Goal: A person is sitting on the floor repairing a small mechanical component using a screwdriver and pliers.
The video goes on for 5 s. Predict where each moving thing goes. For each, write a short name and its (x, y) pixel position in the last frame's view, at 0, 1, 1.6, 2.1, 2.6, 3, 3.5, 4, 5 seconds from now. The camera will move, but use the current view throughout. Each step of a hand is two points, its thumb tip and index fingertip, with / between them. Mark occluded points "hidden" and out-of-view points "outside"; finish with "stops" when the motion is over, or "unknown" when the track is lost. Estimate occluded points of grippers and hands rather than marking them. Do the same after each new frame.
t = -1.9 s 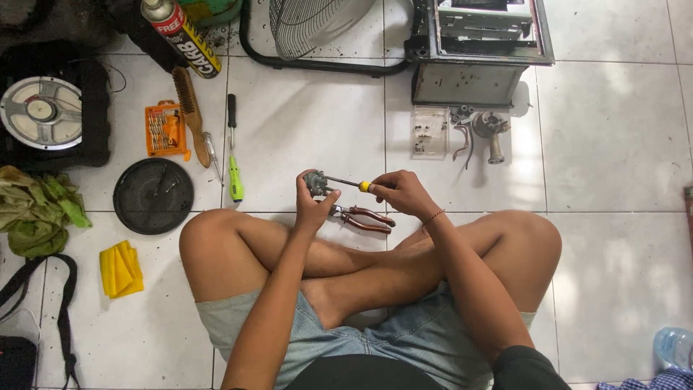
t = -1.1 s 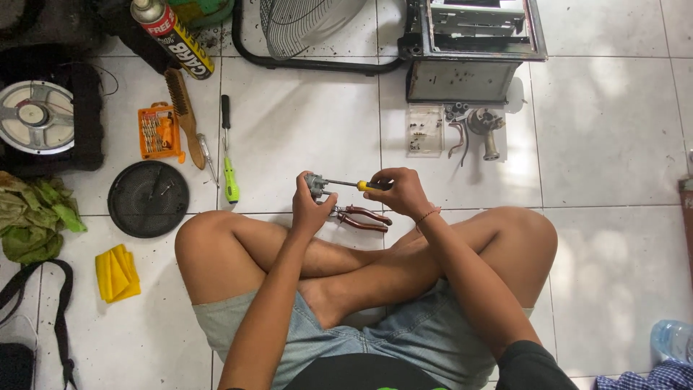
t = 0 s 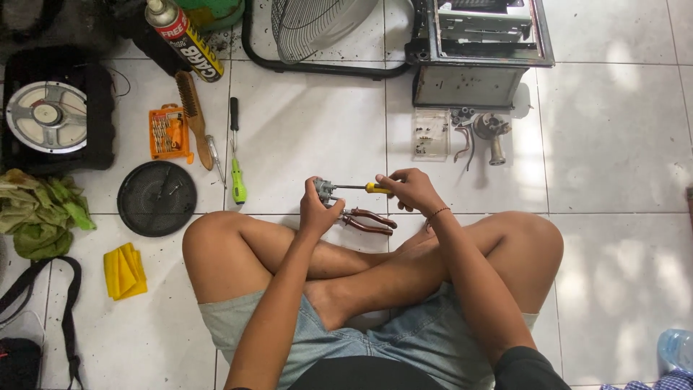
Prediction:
right hand: (379, 180)/(388, 186) (380, 198)/(386, 185) (380, 196)/(383, 191) (377, 196)/(382, 193) (376, 193)/(383, 200) (374, 192)/(381, 199) (377, 189)/(385, 206) (374, 201)/(381, 189) (376, 194)/(385, 197)

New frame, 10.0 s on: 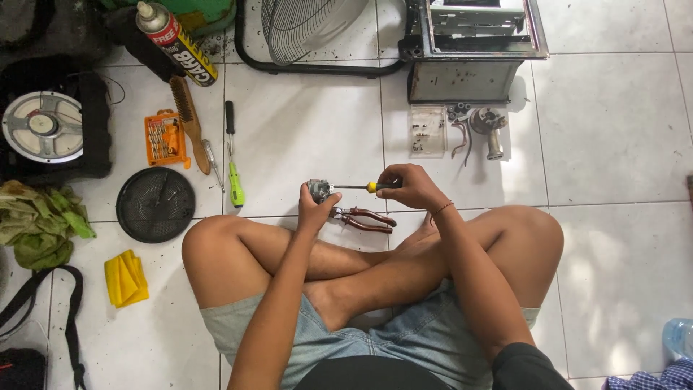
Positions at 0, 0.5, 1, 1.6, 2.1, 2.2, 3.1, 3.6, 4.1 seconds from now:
yellow and black screwdriver: (371, 187) (390, 180) stops
left hand: (343, 196)/(320, 184) (324, 181)/(314, 184) (298, 174)/(311, 184) (289, 174)/(315, 183) (295, 173)/(316, 182) (301, 174)/(318, 182) (329, 180)/(322, 179) (314, 175)/(312, 180) (312, 177)/(314, 184)
right hand: (380, 195)/(381, 184) (400, 188)/(400, 179) (348, 198)/(351, 188) (342, 193)/(343, 194) (344, 191)/(343, 191) (340, 188)/(341, 181) (335, 188)/(335, 188) (349, 169)/(350, 171) (438, 137)/(441, 136)

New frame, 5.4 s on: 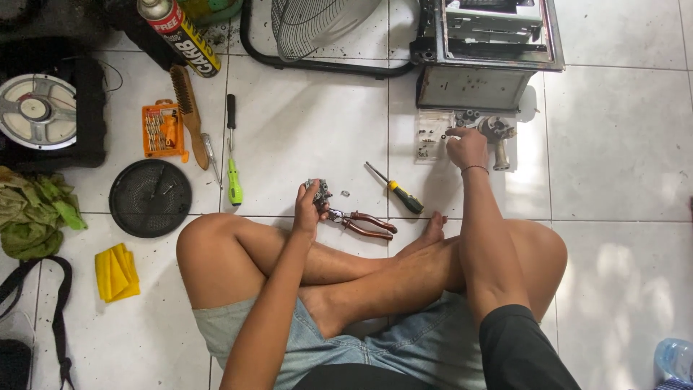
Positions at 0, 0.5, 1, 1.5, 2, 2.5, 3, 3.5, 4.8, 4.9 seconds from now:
small grey metal valve body: (319, 194) (320, 193) (318, 192) (319, 193) (320, 193) (320, 193) (320, 193) (324, 194) (342, 188) (342, 188)
tiny metal retaining plate: (345, 194) (345, 194) (345, 193) (344, 193) (343, 192) (455, 131) hidden hidden hidden hidden
left hand: (317, 180)/(318, 183) (316, 179)/(318, 183) (315, 180)/(317, 182) (315, 179)/(316, 182) (315, 180)/(317, 183) (315, 179)/(317, 182) (315, 178)/(317, 182) (313, 178)/(323, 179) (337, 192)/(340, 177) (338, 191)/(339, 177)
right hand: (456, 142)/(446, 133) (388, 166)/(385, 158) (349, 195)/(349, 194) (347, 195)/(346, 195) (349, 193)/(342, 194) (456, 137)/(452, 130) (450, 141)/(443, 137) (444, 131)/(438, 121) (359, 178)/(355, 187) (355, 188)/(355, 188)

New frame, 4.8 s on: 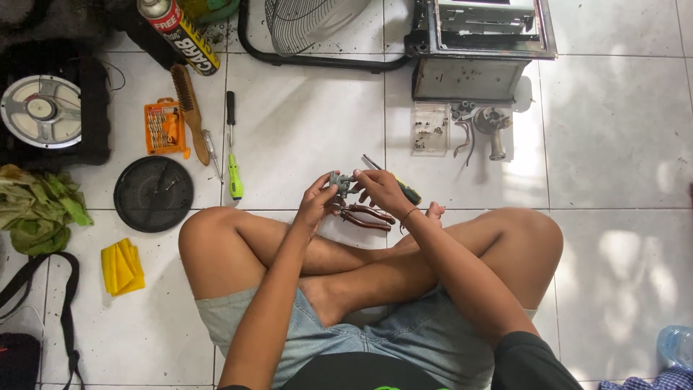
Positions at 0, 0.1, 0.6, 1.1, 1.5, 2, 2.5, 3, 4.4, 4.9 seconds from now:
small grey metal valve body: (340, 183) (340, 183) (342, 190) (341, 188) (338, 184) (334, 183) (341, 194) (343, 197) (335, 193) (337, 193)
left hand: (335, 187)/(338, 172) (336, 186)/(337, 172) (333, 180)/(341, 186) (335, 176)/(332, 196) (327, 175)/(330, 193) (338, 182)/(338, 181) (338, 179)/(341, 197) (335, 179)/(346, 200) (340, 182)/(341, 185) (339, 184)/(340, 186)
right hand: (357, 172)/(353, 181) (353, 182)/(353, 182) (357, 178)/(352, 174) (352, 181)/(352, 182) (352, 180)/(353, 195) (357, 175)/(353, 184) (348, 185)/(354, 203) (346, 182)/(347, 202) (349, 191)/(350, 196) (349, 196)/(350, 191)

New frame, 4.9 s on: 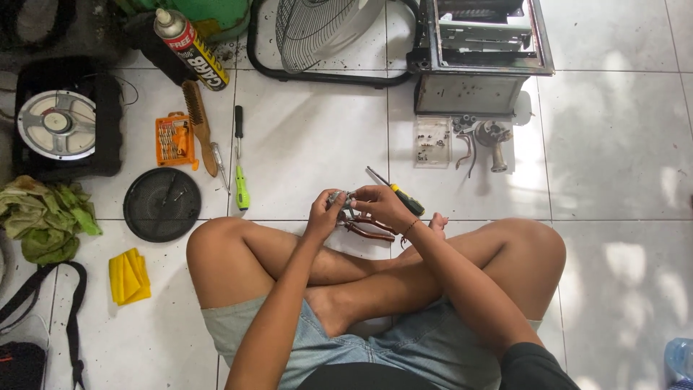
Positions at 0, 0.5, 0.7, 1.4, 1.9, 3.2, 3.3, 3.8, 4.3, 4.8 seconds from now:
small metal valve stem: (351, 198) (351, 197) (351, 197) (355, 195) (464, 136) hidden hidden hidden hidden hidden
left hand: (342, 193)/(342, 194) (343, 192)/(343, 193) (342, 192)/(342, 193) (333, 189)/(337, 188) (332, 188)/(337, 188) (341, 201)/(333, 187) (343, 201)/(334, 189) (343, 200)/(334, 186) (346, 201)/(341, 190) (228, 182)/(219, 184)
right hand: (352, 204)/(353, 199) (353, 201)/(353, 203) (352, 203)/(353, 199) (359, 197)/(352, 190) (451, 135)/(453, 127) (351, 206)/(349, 200) (350, 206)/(348, 200) (348, 206)/(347, 196) (352, 201)/(353, 193) (357, 195)/(357, 186)

